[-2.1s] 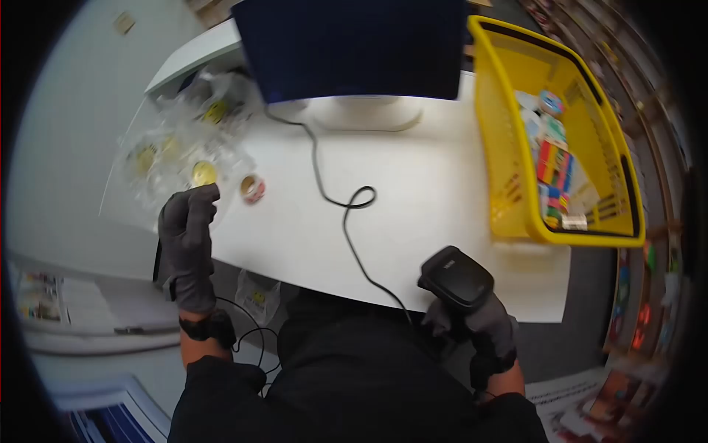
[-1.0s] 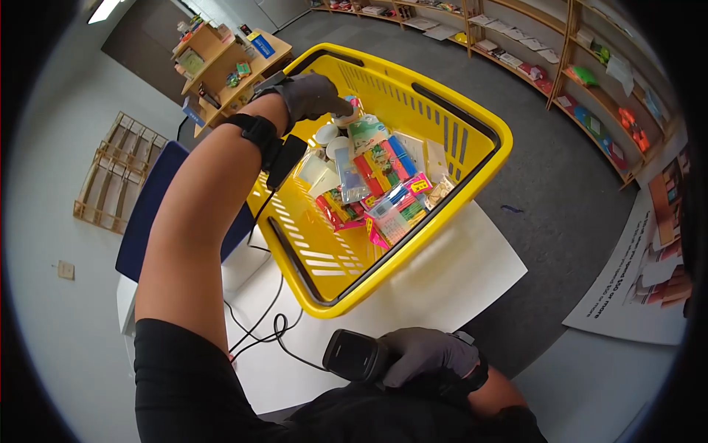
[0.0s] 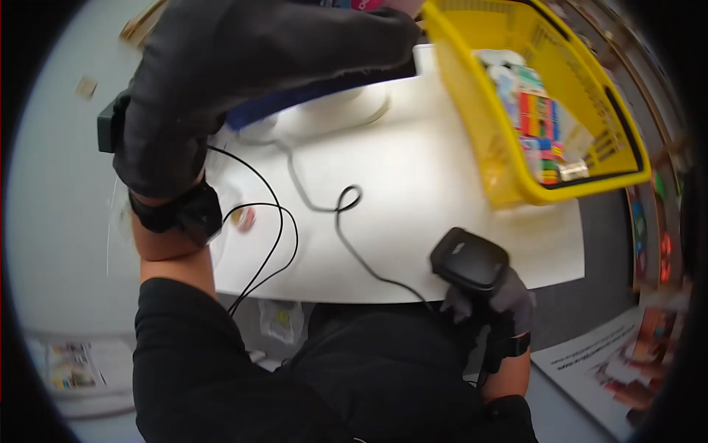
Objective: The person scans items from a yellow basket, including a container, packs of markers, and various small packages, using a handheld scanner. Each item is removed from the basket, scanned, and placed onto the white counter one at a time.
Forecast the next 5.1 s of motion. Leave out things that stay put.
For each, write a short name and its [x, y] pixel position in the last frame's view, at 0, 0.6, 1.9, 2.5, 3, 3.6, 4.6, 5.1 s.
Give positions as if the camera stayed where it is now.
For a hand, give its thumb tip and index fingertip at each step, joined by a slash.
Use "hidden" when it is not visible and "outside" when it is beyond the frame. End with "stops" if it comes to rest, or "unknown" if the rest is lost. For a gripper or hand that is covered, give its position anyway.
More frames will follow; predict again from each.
black handheld barcode scanner: [469, 261] [417, 251] [414, 249] [465, 248] [464, 257] [446, 272] [450, 270] [450, 264]
small container with blue and pink lid: [371, 6] [317, 204] [267, 204] [235, 199] [230, 167] hidden hidden hidden
pack of colored markers with pink header: [538, 116] [538, 116] [538, 116] [538, 116] [538, 116] [538, 116] [541, 123] [573, 89]
left hand: [401, 65]/outside [293, 225]/[282, 173] [256, 224]/[244, 177] [240, 212]/[232, 183] [233, 178]/[222, 150] [356, 134]/[397, 79] [573, 135]/[568, 129] [591, 106]/[598, 97]
right hand: [489, 297]/[447, 277] [416, 257]/[393, 260] [391, 262]/[387, 275] [470, 263]/[432, 257] [452, 262]/[430, 265] [469, 320]/[440, 291] [470, 315]/[448, 299] [470, 311]/[439, 283]

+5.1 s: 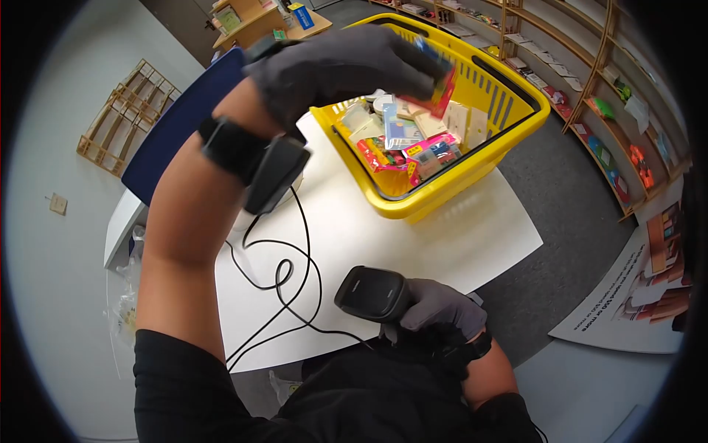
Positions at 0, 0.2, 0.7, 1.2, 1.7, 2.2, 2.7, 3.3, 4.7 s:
black handheld barcode scanner: [372, 295] [372, 293] [374, 280] [335, 293] [326, 290] [393, 277] [414, 278] [410, 287] [390, 307]
pack of colored markers with pink header: [429, 84] [329, 62] [246, 235] [268, 238] [272, 241] [176, 254] [198, 315] [209, 304] [211, 304]
left hand: [422, 95]/[437, 78] [269, 138]/[294, 86] [234, 263]/[229, 240] [252, 262]/[244, 234] [256, 261]/[248, 233] [173, 274]/[155, 249] [186, 318]/[187, 305] [197, 308]/[193, 297] [433, 156]/[430, 148]
right hand: [402, 329]/[373, 314] [407, 328]/[370, 310] [376, 289]/[358, 301] [318, 296]/[328, 307] [313, 301]/[321, 306] [403, 290]/[376, 296] [413, 295]/[393, 300] [412, 300]/[385, 308] [422, 342]/[397, 330]

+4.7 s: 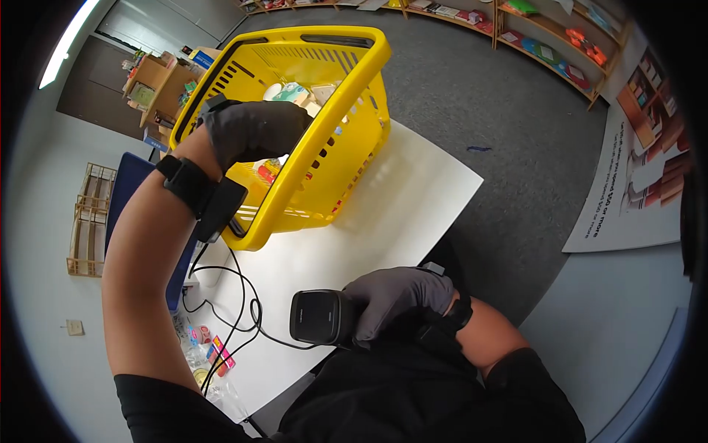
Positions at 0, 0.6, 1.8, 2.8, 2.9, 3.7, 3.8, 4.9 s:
black handheld barcode scanner: [321, 317] [322, 311] [247, 304] [324, 271] [340, 261] [351, 260] [349, 264] [312, 303]
pack of colored markers with pink header: hidden [163, 155] [228, 295] [167, 369] [177, 374] [214, 363] stops
left hand: [312, 153]/[314, 144] [152, 191]/[167, 146] [222, 310]/[200, 290] [158, 377]/[142, 362] [168, 380]/[157, 365] [206, 371]/[199, 361] [203, 373]/[195, 364] [296, 148]/[303, 131]
right hand: [363, 341]/[342, 334] [363, 340]/[336, 329] [241, 317]/[262, 318] [324, 290]/[325, 286] [338, 282]/[340, 280] [352, 281]/[346, 283] [349, 284]/[342, 287] [348, 330]/[335, 318]

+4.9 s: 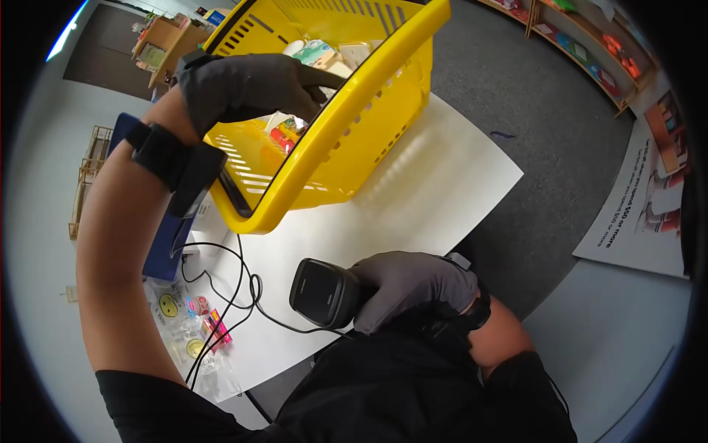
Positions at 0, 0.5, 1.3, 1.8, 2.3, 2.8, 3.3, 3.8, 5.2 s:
black handheld barcode scanner: [324, 293] [326, 291] [324, 285] [268, 303] [264, 291] [318, 264] [355, 254] [370, 252] [324, 313]
pack of colored markers with pink header: hidden hidden [142, 275] [210, 279] [217, 276] [193, 292] [177, 354] [206, 338] [205, 337]
pack of colored markers with pink header: [288, 135] [288, 135] [288, 135] hidden hidden hidden hidden hidden [307, 143]
left hand: [320, 111]/[329, 92] [365, 109]/[375, 109] [161, 296]/[124, 256] [220, 293]/[185, 266] [225, 294]/[188, 269] [201, 308]/[166, 284] [170, 355]/[161, 340] [198, 341]/[191, 331] [288, 156]/[297, 151]
right hand: [364, 328]/[349, 310] [359, 321]/[358, 316] [359, 325]/[324, 305] [252, 318]/[279, 309] [264, 317]/[275, 306] [321, 284]/[320, 286] [349, 273]/[349, 271] [360, 274]/[357, 269] [369, 348]/[339, 329]

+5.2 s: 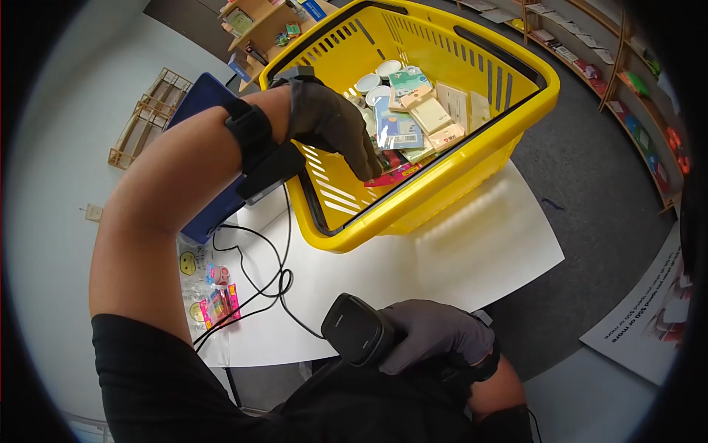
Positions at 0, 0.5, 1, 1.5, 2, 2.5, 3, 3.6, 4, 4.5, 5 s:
black handheld barcode scanner: [356, 330] [357, 329] [359, 324] [359, 321] [362, 322] [361, 314] [359, 307] [357, 306] [297, 267] [310, 287] [300, 296]
pack of colored markers with pink header: [389, 169] [370, 176] [391, 165] [412, 156] [432, 146] [419, 137] [402, 125] [298, 261] [299, 250] [306, 231] [303, 232]
left hand: [370, 177]/[376, 172] [379, 177]/[385, 162] [383, 172]/[384, 165] [408, 174]/[417, 174] [400, 163]/[410, 165] [427, 170]/[436, 162] [404, 130]/[405, 112] [231, 261]/[239, 252] [244, 272]/[257, 262] [256, 263]/[270, 257] [256, 269]/[267, 263]
right hand: [387, 373]/[363, 348] [386, 370]/[367, 345] [388, 365]/[377, 346] [388, 360]/[378, 343] [391, 360]/[379, 345] [383, 351]/[381, 339] [384, 345]/[371, 333] [341, 320]/[330, 297] [286, 290]/[297, 269] [308, 325]/[310, 300] [292, 316]/[305, 316]

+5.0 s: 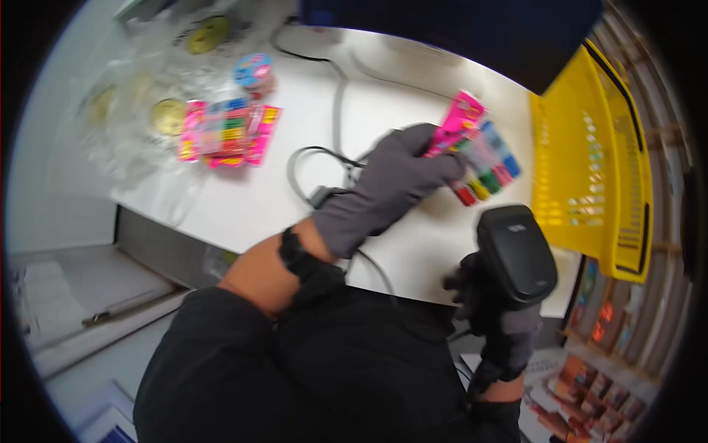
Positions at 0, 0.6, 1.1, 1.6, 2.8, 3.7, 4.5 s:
black handheld barcode scanner: [515, 255] [530, 257] [530, 261] [520, 267] [536, 299] [542, 291] [589, 265]
pack of colored markers with pink header: [476, 153] [208, 86] [223, 122] stops
small flat beige box: [589, 187] [589, 187] [589, 187] [589, 187] [592, 193] [658, 170] [567, 102]
left hand: [457, 163]/[454, 159] [170, 84]/[181, 77] [203, 114]/[183, 113] unknown
right hand: [488, 267]/[459, 258] [508, 276]/[489, 268] [534, 280]/[493, 250] [520, 312]/[504, 265] [529, 339]/[520, 315] [535, 336]/[521, 294] [586, 249]/[526, 238]

